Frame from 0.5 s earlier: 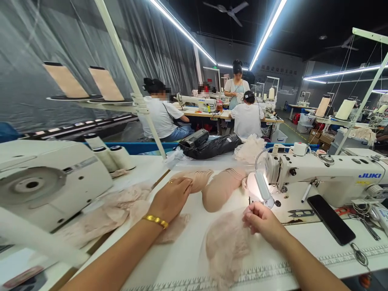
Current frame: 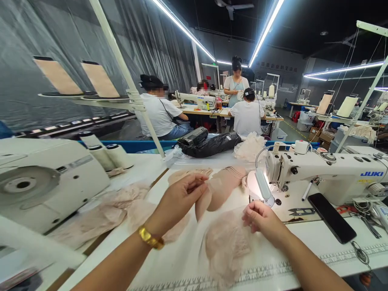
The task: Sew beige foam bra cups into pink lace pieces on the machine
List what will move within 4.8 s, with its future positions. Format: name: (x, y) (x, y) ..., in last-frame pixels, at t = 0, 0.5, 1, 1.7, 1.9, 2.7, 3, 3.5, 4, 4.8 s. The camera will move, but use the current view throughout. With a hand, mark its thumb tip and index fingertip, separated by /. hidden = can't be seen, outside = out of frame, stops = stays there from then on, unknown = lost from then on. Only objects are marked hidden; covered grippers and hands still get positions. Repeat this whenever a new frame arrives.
sheer pink lace piece: (227, 244) (227, 248) (237, 252) (231, 240) (232, 239) (232, 238) (231, 238) (232, 237) (230, 236) (233, 237)
thin beige foam pad: (202, 200) (229, 210) (228, 230) (212, 179) (212, 179) (212, 179) (217, 177) (209, 170) hidden hidden
left hand: (209, 184)/(207, 182) (245, 209)/(240, 210) (224, 218)/(225, 222) (183, 193)/(188, 179) (191, 189)/(191, 180) (175, 170)/(181, 164) (205, 184)/(216, 172) (205, 170)/(212, 164) unknown
right hand: (244, 208)/(247, 217) (241, 212)/(248, 220) (250, 206)/(254, 218) (243, 214)/(248, 224) (243, 214)/(249, 224) (244, 214)/(248, 225) (243, 212)/(249, 223) (242, 213)/(247, 223) (241, 213)/(247, 222) (243, 216)/(247, 227)

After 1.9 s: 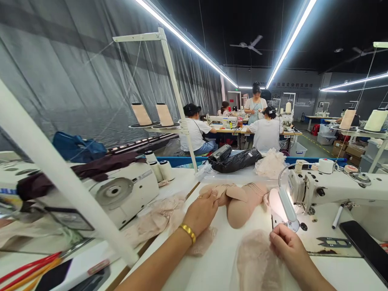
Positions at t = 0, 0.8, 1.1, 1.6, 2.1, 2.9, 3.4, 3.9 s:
thin beige foam pad: (236, 193) (236, 193) (241, 191) (234, 183) hidden hidden hidden hidden
thin beige foam pad: hidden hidden hidden hidden (209, 198) (211, 194) (200, 198) (213, 199)
left hand: (219, 201)/(218, 193) (208, 183)/(212, 177) (231, 197)/(240, 186) (232, 184)/(237, 178) unknown

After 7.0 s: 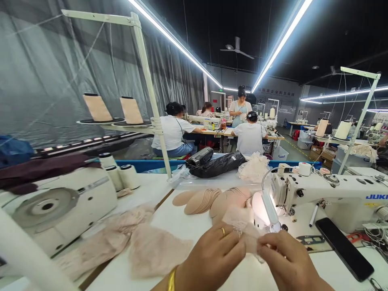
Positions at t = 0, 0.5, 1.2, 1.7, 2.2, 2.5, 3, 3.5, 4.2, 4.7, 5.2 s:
sheer pink lace piece: (244, 230) (261, 242) (262, 246) (264, 249) (262, 242) (267, 241) (268, 243) (268, 243) (248, 247) outside outside
thin beige foam pad: (249, 238) hidden hidden hidden hidden hidden hidden hidden (255, 247) outside outside
left hand: (240, 249)/(237, 266) (255, 249)/(253, 258) (258, 252)/(261, 258) (261, 252)/(263, 259) (262, 249)/(267, 253) (265, 237)/(270, 240) (266, 230)/(269, 235) (266, 228)/(267, 231) (211, 248)/(209, 234) (250, 269)/(250, 259) (255, 275)/(262, 265)
right hand: (269, 253)/(251, 256) (275, 243)/(269, 251) (278, 252)/(268, 255) (280, 255)/(269, 261) (280, 250)/(270, 253) (281, 242)/(274, 246) (283, 236)/(274, 239) (283, 236)/(276, 239) (266, 249)/(267, 234) outside/(272, 277) outside/(283, 262)

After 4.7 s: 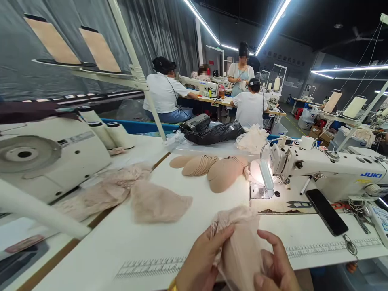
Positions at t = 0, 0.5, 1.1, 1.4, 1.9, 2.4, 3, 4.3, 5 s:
sheer pink lace piece: (239, 247) (246, 246) (248, 240) (250, 239) (247, 234) (256, 223) (260, 218) (259, 210) (261, 204)
thin beige foam pad: (242, 251) (250, 248) (252, 240) (253, 239) (252, 234) hidden hidden hidden hidden
left hand: (240, 223)/(241, 215) (244, 228)/(251, 220) (248, 222)/(253, 219) (247, 221)/(250, 217) (252, 212)/(254, 215) (244, 240)/(243, 241) (253, 224)/(247, 226) (245, 202)/(246, 207) (248, 199)/(249, 206)
right hand: (257, 267)/(259, 229) (266, 245)/(270, 219) (267, 242)/(270, 218) (268, 239)/(270, 217) (263, 254)/(269, 216) (265, 202)/(263, 211) (274, 201)/(269, 206) (271, 204)/(265, 207) (273, 208)/(267, 213)

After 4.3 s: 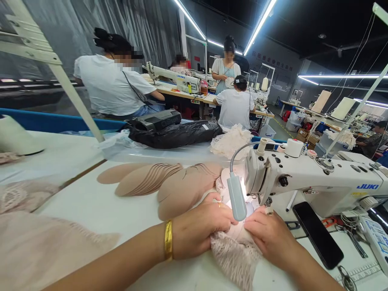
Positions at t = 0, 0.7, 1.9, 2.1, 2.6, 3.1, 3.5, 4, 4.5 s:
sheer pink lace piece: (235, 242) (237, 234) (236, 233) (242, 235) (240, 229) (242, 227) stops
left hand: (215, 233)/(214, 242) (220, 228)/(218, 241) (223, 254)/(241, 245) (221, 246)/(227, 254) (224, 228)/(239, 231) (229, 219)/(238, 227) (230, 221)/(236, 231) (228, 220)/(242, 224) (229, 220)/(242, 227)
right hand: (253, 229)/(244, 235) (255, 237)/(245, 246) (247, 233)/(241, 230) (265, 227)/(256, 233) (260, 227)/(245, 223) (259, 222)/(245, 212) (261, 223)/(245, 214) (263, 217)/(254, 214) (263, 217)/(253, 214)

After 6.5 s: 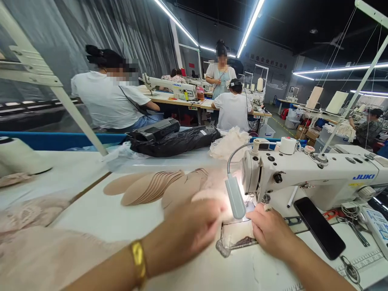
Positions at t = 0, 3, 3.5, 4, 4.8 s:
sheer pink lace piece: (215, 198) (234, 254) (234, 249) (228, 260) outside
right hand: (260, 224)/(251, 226) (247, 247)/(234, 246) (252, 245)/(240, 243) (248, 239)/(237, 245) outside

